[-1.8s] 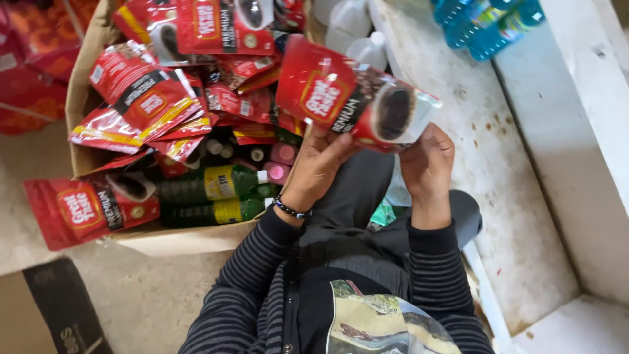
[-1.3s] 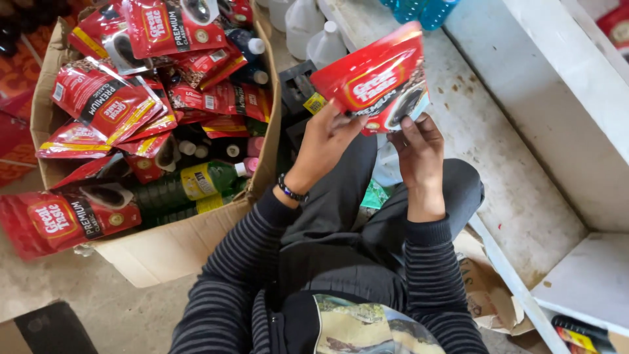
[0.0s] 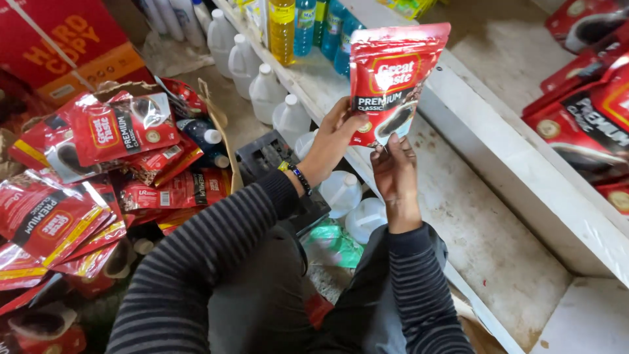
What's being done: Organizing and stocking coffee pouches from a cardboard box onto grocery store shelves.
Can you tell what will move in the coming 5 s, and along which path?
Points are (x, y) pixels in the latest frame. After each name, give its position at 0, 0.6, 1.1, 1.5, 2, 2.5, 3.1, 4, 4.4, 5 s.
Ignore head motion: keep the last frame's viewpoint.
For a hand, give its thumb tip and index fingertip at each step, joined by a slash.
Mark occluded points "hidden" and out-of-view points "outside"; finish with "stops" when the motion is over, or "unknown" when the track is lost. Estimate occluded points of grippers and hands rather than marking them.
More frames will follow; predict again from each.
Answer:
red Great Taste coffee pouch: (391, 85) (333, 83) (347, 102) (336, 111) (337, 130) (334, 130) (322, 145) (319, 138) (315, 134) (315, 120)
left hand: (366, 118)/(368, 102) (331, 124)/(330, 112) (336, 130)/(341, 127) (331, 128)/(336, 129) (338, 145)/(328, 111) (327, 136)/(332, 126) (326, 153)/(324, 153) (319, 136)/(322, 133) (321, 144)/(323, 144) (329, 153)/(326, 147)
right hand: (395, 136)/(391, 131) (369, 137)/(366, 132) (353, 148)/(366, 134) (360, 140)/(363, 128) (360, 143)/(361, 138) (356, 144)/(360, 138) (332, 153)/(340, 150) (334, 153)/(338, 149) (328, 158)/(338, 159) (330, 156)/(335, 157)

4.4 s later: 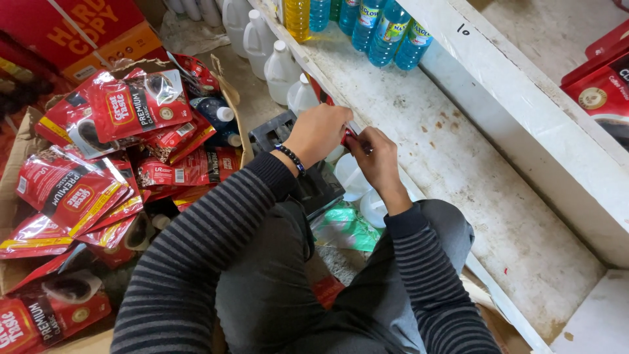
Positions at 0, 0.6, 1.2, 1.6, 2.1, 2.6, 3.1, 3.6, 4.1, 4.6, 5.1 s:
red Great Taste coffee pouch: (336, 116) (336, 100) (342, 116) (380, 105) (358, 118) (353, 128) (351, 149) (352, 157) (345, 163) (345, 139) (341, 126)
left hand: (342, 126)/(343, 127) (350, 136)/(347, 130) (340, 114)/(341, 115) (347, 152)/(362, 126) (337, 131)/(333, 119) (337, 115)/(335, 116) (344, 129)/(334, 128) (344, 139)/(339, 130) (346, 145)/(344, 136) (341, 127)/(337, 118) (332, 104)/(324, 85)
right hand: (349, 142)/(359, 143) (350, 139)/(356, 141) (360, 131)/(354, 136) (382, 125)/(377, 114) (366, 138)/(374, 119) (376, 130)/(373, 129) (373, 133)/(370, 127) (371, 136)/(367, 130) (358, 143)/(363, 141) (351, 159)/(350, 139) (351, 160)/(350, 143)

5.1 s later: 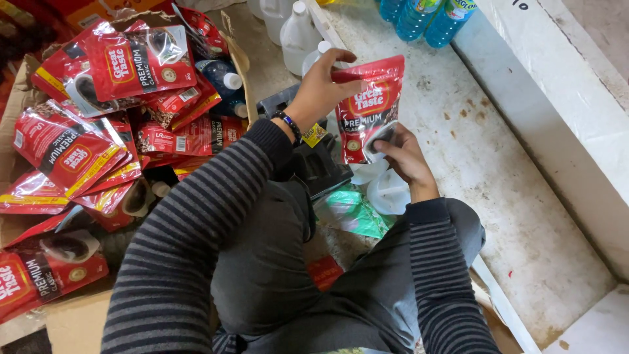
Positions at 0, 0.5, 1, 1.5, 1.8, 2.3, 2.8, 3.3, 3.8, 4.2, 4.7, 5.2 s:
red Great Taste coffee pouch: (368, 108) (363, 96) (370, 88) (373, 86) (371, 89) (373, 95) (375, 97) (377, 101) (378, 104) (373, 112) (362, 120) (355, 113)
left hand: (362, 84)/(355, 62) (358, 95)/(353, 84) (362, 123)/(359, 116) (363, 137)/(359, 126) (362, 138)/(356, 131) (362, 129)/(358, 117) (361, 136)/(359, 122) (364, 137)/(362, 123) (369, 122)/(366, 115) (368, 121)/(367, 113) (361, 108)/(357, 102) (357, 110)/(348, 113)
right hand: (374, 146)/(374, 127) (376, 145)/(376, 114) (372, 137)/(373, 113) (374, 132)/(373, 115) (375, 130)/(372, 120) (373, 134)/(370, 122) (369, 136)/(368, 125) (370, 135)/(369, 121) (372, 132)/(372, 119) (380, 127)/(374, 119) (394, 118)/(380, 109) (376, 132)/(364, 110)

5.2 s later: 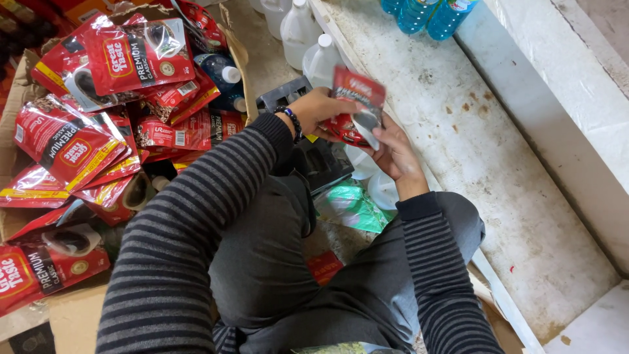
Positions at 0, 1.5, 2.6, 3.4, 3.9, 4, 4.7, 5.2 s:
red Great Taste coffee pouch: (356, 108) (397, 106) (415, 89) (441, 137) (582, 5) outside outside outside
left hand: (358, 105)/(348, 108) (357, 115)/(351, 128) (372, 116)/(372, 113) (403, 111)/(405, 125) (461, 41)/(464, 31) (508, 1)/outside outside outside
right hand: (377, 127)/(364, 105) (379, 128)/(376, 109) (388, 145)/(390, 128) (495, 157)/(512, 145) outside outside outside outside

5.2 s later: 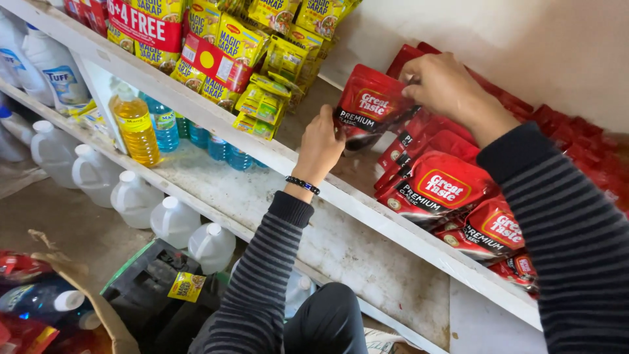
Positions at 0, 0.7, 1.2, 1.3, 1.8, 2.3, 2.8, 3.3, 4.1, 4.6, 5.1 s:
red Great Taste coffee pouch: (370, 108) (372, 90) (383, 86) (384, 87) (394, 87) (398, 94) stops
left hand: (344, 126)/(335, 114) (357, 118)/(339, 100) (367, 116)/(345, 83) (367, 124)/(342, 88) (373, 126)/(353, 86) (375, 137)/(360, 91) (377, 134)/(359, 92) (381, 141)/(361, 97) (375, 144)/(359, 99) (376, 143)/(369, 112) (377, 144)/(374, 134)
right hand: (407, 91)/(408, 79) (416, 70)/(407, 54) (422, 75)/(416, 52) (421, 76)/(416, 54) (431, 76)/(428, 51) (436, 78)/(431, 65) (441, 78)/(435, 65) (445, 77)/(440, 71) (451, 86)/(440, 74) (453, 79)/(443, 74) (439, 70)/(455, 70)

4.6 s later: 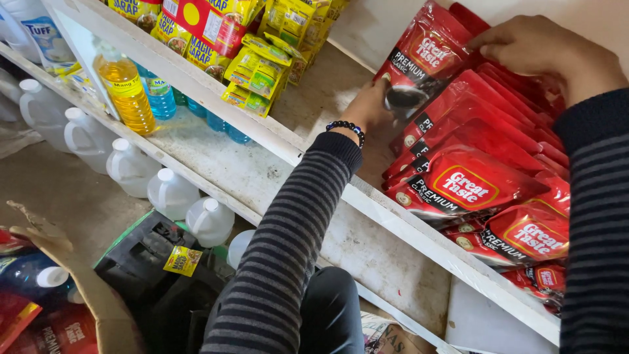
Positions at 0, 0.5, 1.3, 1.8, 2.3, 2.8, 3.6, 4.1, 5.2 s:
left hand: (392, 122)/(387, 86) (393, 123)/(390, 111) (403, 125)/(397, 117) (401, 125)/(393, 113) (387, 64)/(385, 33) (87, 268)/(58, 244) outside (22, 325)/(4, 326) outside
right hand: (490, 50)/(477, 43) (474, 39)/(492, 39) (469, 28)/(483, 37) (485, 34)/(491, 39) (416, 125)/(413, 93) (125, 317)/(83, 324) (21, 297)/(12, 294) (64, 294)/(52, 289) outside

